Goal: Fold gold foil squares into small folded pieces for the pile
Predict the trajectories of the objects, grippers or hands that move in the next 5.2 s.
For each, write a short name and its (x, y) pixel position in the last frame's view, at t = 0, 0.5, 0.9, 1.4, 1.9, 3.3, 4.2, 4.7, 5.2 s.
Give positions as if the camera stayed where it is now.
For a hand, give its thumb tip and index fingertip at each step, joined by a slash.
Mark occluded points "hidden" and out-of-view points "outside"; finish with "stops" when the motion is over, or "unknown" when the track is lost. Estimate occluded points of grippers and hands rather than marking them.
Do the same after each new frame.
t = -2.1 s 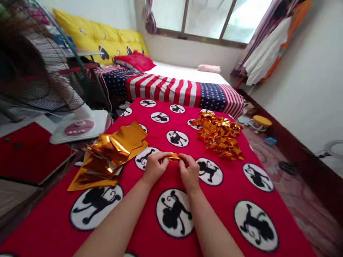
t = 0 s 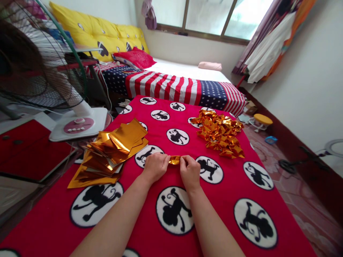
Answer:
left hand: (169, 156)/(166, 163) (169, 158)/(166, 164) (169, 157)/(166, 163) (169, 155)/(166, 163) (169, 155)/(166, 165) (170, 154)/(166, 165) (169, 153)/(167, 162) (167, 151)/(167, 158) (168, 153)/(168, 155)
right hand: (183, 158)/(179, 161) (183, 159)/(179, 161) (183, 158)/(179, 162) (182, 159)/(179, 162) (183, 157)/(179, 161) (182, 156)/(180, 159) (181, 156)/(179, 158) (184, 155)/(181, 154) (184, 156)/(181, 152)

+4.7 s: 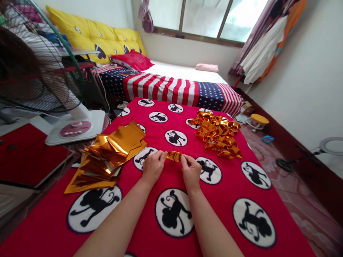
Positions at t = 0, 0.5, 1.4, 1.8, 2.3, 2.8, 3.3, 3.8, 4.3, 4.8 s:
small folded gold foil piece: (174, 156) (174, 155) (194, 143) (225, 130) hidden hidden hidden hidden hidden hidden
gold foil sheet with white back: (126, 136) (126, 136) (126, 136) (126, 136) (126, 136) (126, 136) (126, 136) (130, 133) (131, 134) (142, 129)
left hand: (166, 153)/(165, 160) (166, 154)/(167, 157) (167, 154)/(168, 156) (167, 154)/(168, 156) (167, 155)/(168, 157) (167, 155)/(168, 158) (164, 152)/(166, 151) (135, 134)/(120, 127) (134, 138)/(123, 133) (139, 131)/(139, 126)
right hand: (183, 156)/(180, 155) (183, 157)/(179, 153) (202, 146)/(202, 147) (229, 129)/(234, 127) (174, 161)/(172, 157) (171, 165)/(167, 165) stops

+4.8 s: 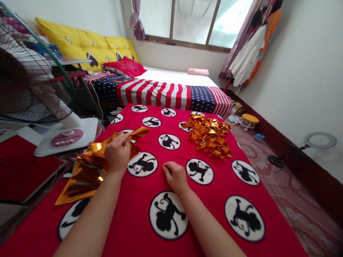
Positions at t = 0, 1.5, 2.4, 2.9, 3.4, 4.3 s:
gold foil sheet with white back: (134, 135) (160, 167) (168, 160) (168, 158) (168, 155) (170, 160)
left hand: (131, 137)/(131, 132) (159, 156)/(161, 149) (163, 161)/(163, 157) (165, 160)/(167, 158) (165, 159)/(163, 154) (168, 161)/(166, 161)
right hand: (165, 167)/(162, 168) (178, 161)/(177, 160) (178, 164)/(177, 152) (175, 160)/(173, 165) (175, 161)/(175, 163) (177, 159)/(174, 158)

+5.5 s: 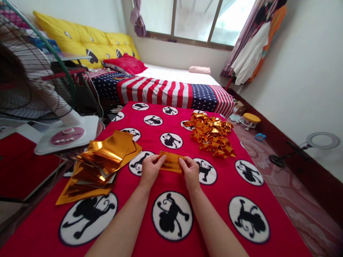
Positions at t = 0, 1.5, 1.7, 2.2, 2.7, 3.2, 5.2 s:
gold foil sheet with white back: (171, 162) (172, 163) (172, 163) (172, 162) (170, 165) (170, 166) (164, 165)
left hand: (166, 156)/(165, 161) (166, 157)/(164, 163) (166, 158)/(164, 163) (164, 156)/(160, 164) (162, 160)/(160, 165) (163, 161)/(163, 160) (193, 174)/(191, 156)
right hand: (180, 159)/(179, 162) (183, 158)/(182, 165) (183, 159)/(182, 165) (182, 158)/(182, 161) (178, 160)/(178, 165) (178, 161)/(179, 165) (170, 169)/(172, 155)

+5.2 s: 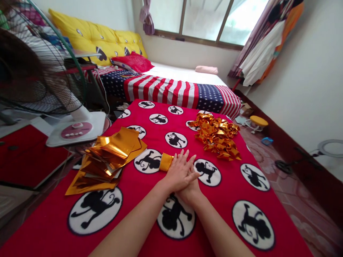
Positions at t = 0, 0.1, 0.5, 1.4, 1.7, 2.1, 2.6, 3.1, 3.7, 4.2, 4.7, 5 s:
gold foil sheet with white back: (169, 163) (167, 162) (173, 165) (172, 164) (172, 164) (173, 164) (175, 162) stops
left hand: (198, 175)/(196, 157) (193, 173)/(192, 155) (175, 165)/(176, 152) (167, 161)/(168, 151) (160, 155)/(161, 148) (168, 171)/(167, 150) (163, 163)/(172, 160) (166, 165)/(171, 164) (170, 162)/(169, 165) (169, 166)/(167, 167) (167, 163)/(167, 166) (165, 162)/(163, 165)
right hand: (175, 168)/(177, 155) (172, 174)/(173, 159) (172, 175)/(176, 159) (172, 175)/(177, 159) (183, 168)/(190, 156) (183, 173)/(185, 163) (189, 174)/(181, 166) (191, 179)/(181, 168) (185, 165)/(182, 167) (184, 169)/(186, 172) stops

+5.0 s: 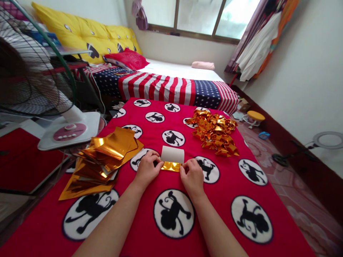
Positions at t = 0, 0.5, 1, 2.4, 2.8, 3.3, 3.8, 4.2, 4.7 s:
left hand: (162, 161)/(160, 164) (162, 163)/(162, 165) (162, 161)/(162, 163) (164, 161)/(165, 163) (168, 166)/(166, 163) (169, 166)/(165, 163) (162, 166)/(165, 163) (172, 168)/(165, 163) (160, 166)/(166, 163)
right hand: (184, 167)/(184, 171) (184, 166)/(184, 170) (184, 165)/(184, 169) (184, 165)/(182, 166) (180, 168)/(182, 166) (174, 167)/(182, 165) (184, 170)/(182, 166) (181, 170)/(182, 165) (179, 169)/(182, 165)

